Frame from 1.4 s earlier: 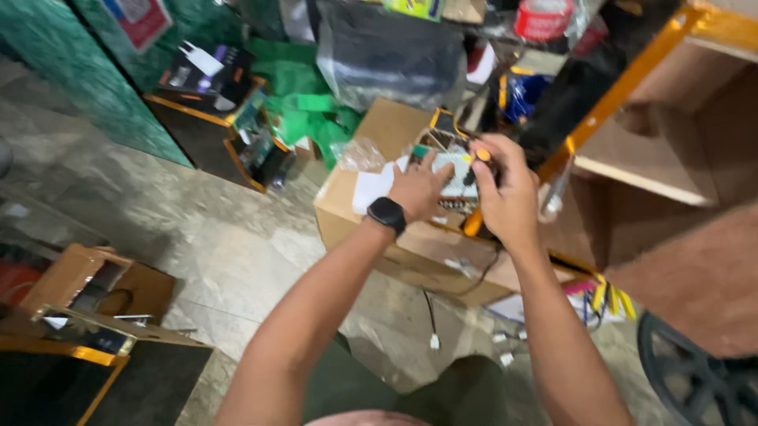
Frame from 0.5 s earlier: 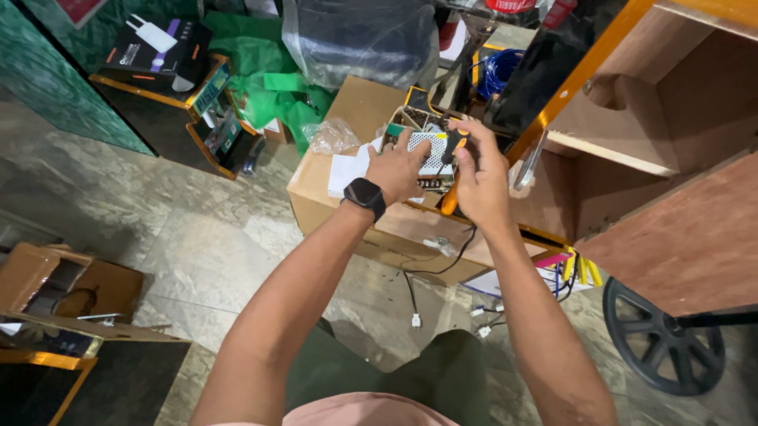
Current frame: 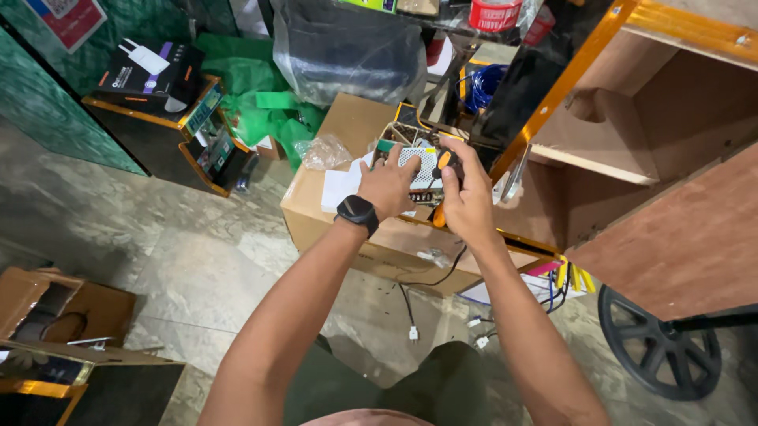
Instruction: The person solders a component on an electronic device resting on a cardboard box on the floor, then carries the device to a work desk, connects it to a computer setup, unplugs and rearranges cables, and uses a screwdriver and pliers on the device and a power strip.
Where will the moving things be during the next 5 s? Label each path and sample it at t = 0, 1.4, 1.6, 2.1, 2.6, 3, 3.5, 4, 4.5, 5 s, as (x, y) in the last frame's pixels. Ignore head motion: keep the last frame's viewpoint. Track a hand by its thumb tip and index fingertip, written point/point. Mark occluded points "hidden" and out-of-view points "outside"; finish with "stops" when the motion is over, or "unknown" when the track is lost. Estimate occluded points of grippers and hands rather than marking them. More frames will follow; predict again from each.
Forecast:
left hand: (411, 209)/(414, 167) (410, 212)/(414, 168) (411, 210)/(414, 168) (425, 193)/(428, 162) (425, 193)/(424, 173) (426, 193)/(431, 166) (426, 195)/(426, 173) (426, 189)/(426, 172) (429, 191)/(431, 166) (428, 181)/(436, 159)
right hand: (444, 168)/(445, 140) (447, 175)/(449, 156) (442, 178)/(441, 159) (440, 173)/(445, 159) (431, 164)/(442, 153) (437, 154)/(456, 159) (436, 165)/(444, 159) (460, 176)/(437, 164) (446, 169)/(430, 156) (434, 170)/(440, 136)

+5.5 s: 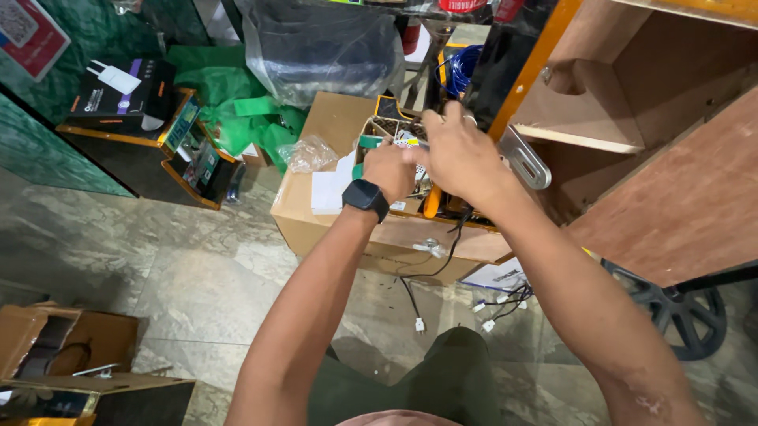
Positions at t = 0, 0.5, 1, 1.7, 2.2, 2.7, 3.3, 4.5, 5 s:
perforated metal power supply: (415, 163) (414, 160) (412, 162) (414, 164) (411, 161) (405, 160) (404, 162) (525, 193) (526, 188)
black and orange screwdriver: hidden hidden hidden (432, 153) (431, 143) (435, 153) (473, 185) hidden hidden
left hand: (414, 164)/(418, 157) (411, 161)/(419, 155) (409, 170)/(415, 156) (409, 175)/(411, 159) (410, 179)/(408, 163) (412, 181)/(407, 168) (402, 204)/(409, 139) (525, 227)/(521, 173) (484, 233)/(491, 217)
right hand: (415, 157)/(433, 130) (421, 145)/(436, 137) (417, 155)/(415, 116) (432, 160)/(417, 136) (428, 155)/(423, 119) (435, 165)/(424, 130) (464, 195)/(463, 173) (506, 245)/(544, 200) (507, 207)/(522, 191)

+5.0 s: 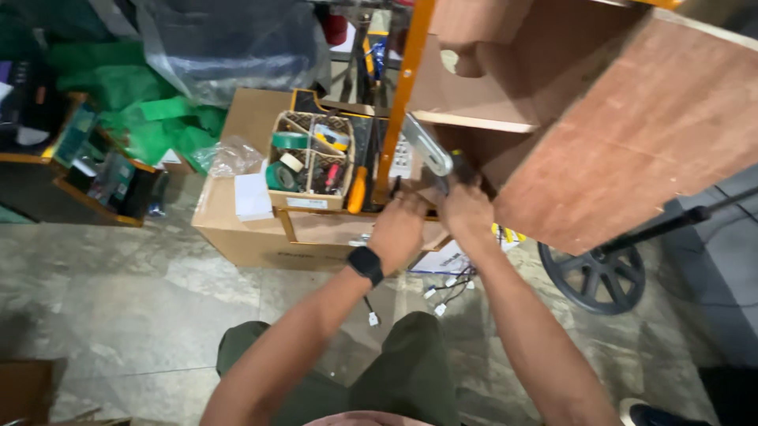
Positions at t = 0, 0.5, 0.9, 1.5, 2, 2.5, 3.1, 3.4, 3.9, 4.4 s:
perforated metal power supply: (454, 173) (449, 158) (454, 154) (454, 153) (452, 152) (452, 155) (450, 154) (447, 157) stops
left hand: (418, 222)/(423, 205) (433, 215)/(426, 211) (431, 216)/(436, 196) (433, 229)/(437, 192) (429, 220)/(436, 188) (427, 228)/(430, 188) (430, 224)/(432, 193) stops
right hand: (437, 194)/(451, 176) (440, 174)/(453, 175) (434, 171)/(448, 169) (443, 183)/(448, 175) (439, 177)/(449, 170) (438, 180)/(447, 168) (438, 181)/(443, 178) (432, 178)/(438, 163) (431, 184)/(440, 159) (436, 179)/(428, 162)

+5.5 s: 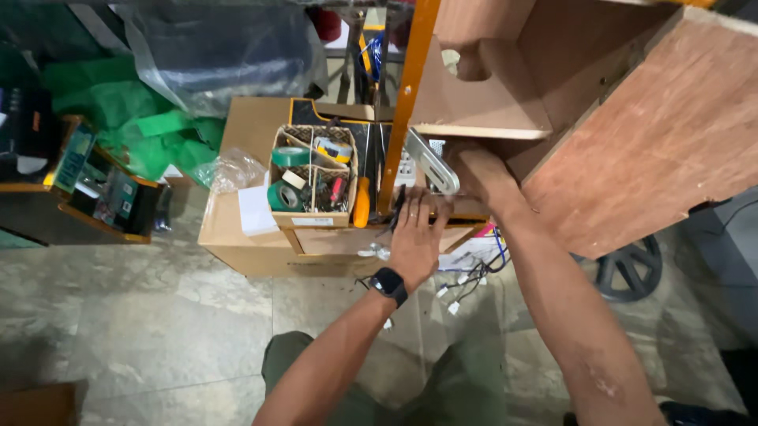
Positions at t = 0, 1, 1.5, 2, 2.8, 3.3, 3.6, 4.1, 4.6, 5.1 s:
perforated metal power supply: (443, 156) (439, 155) (438, 157) (443, 158) (443, 157) (444, 165) (442, 178) stops
black and orange screwdriver: hidden hidden hidden hidden hidden hidden hidden (388, 233) (360, 170) (340, 165)
small red tool: (335, 189) (335, 189) (335, 189) (335, 189) (335, 189) (335, 189) (333, 174) (329, 150) (297, 169) (298, 184)
left hand: (436, 238)/(445, 199) (436, 236)/(439, 200) (434, 240)/(441, 204) (433, 236)/(440, 204) (437, 241)/(445, 205) (387, 240)/(401, 228) (343, 182)/(341, 176) (332, 159)/(331, 140) (310, 175)/(311, 166) (308, 191)/(313, 168)
right hand: (458, 193)/(454, 174) (439, 189)/(444, 177) (434, 189)/(434, 162) (431, 189)/(445, 152) (446, 188)/(449, 178) (449, 185)/(445, 165) (417, 230)/(420, 224) (372, 250)/(366, 230) (347, 180)/(352, 155) (332, 171)/(335, 154)

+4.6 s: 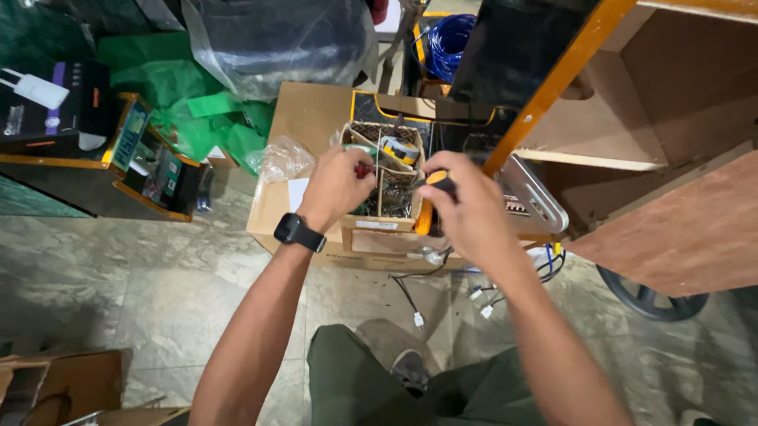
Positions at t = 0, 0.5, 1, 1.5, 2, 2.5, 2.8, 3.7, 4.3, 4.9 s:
black and orange screwdriver: (438, 182) (409, 171) (407, 167) (411, 155) (410, 159) (409, 166) (411, 161) (404, 163) stops
small red tool: (361, 170) (361, 186) (363, 188) (363, 186) (362, 190) (359, 193) hidden hidden hidden hidden
left hand: (370, 175)/(371, 166) (365, 191)/(372, 168) (366, 197)/(375, 179) (361, 195)/(373, 175) (360, 195)/(366, 184) (358, 197)/(364, 188) (358, 197)/(365, 189) stops
right hand: (422, 191)/(432, 166) (400, 176)/(405, 159) (396, 172)/(403, 156) (402, 162)/(410, 147) (411, 162)/(411, 148) (400, 168)/(403, 159) (405, 167)/(408, 154) (399, 171)/(398, 157) (403, 177)/(400, 165) (407, 172)/(403, 162)

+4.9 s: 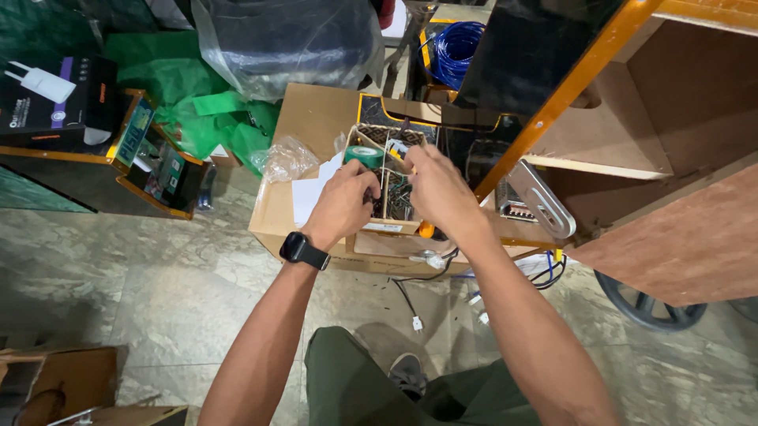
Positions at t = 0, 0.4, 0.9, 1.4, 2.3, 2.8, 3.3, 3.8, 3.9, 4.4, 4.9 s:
black and orange screwdriver: (412, 170) (413, 172) (418, 157) (421, 150) (424, 152) (394, 170) (393, 174) (403, 164) (406, 162) (423, 147) (482, 155)
left hand: (363, 200)/(373, 195) (364, 201)/(372, 195) (363, 201)/(371, 196) (362, 201)/(370, 195) (368, 217)/(371, 198) (360, 211)/(365, 193) (361, 206)/(365, 187) (360, 206)/(365, 191) (363, 207)/(368, 192) (382, 208)/(387, 193) (365, 178)/(371, 169)
right hand: (413, 174)/(409, 165) (413, 176)/(413, 166) (416, 165)/(419, 152) (411, 151)/(418, 132) (406, 153)/(418, 137) (383, 176)/(389, 159) (379, 181)/(385, 165) (387, 168)/(394, 153) (390, 168)/(399, 153) (403, 150)/(414, 134) (458, 153)/(474, 136)

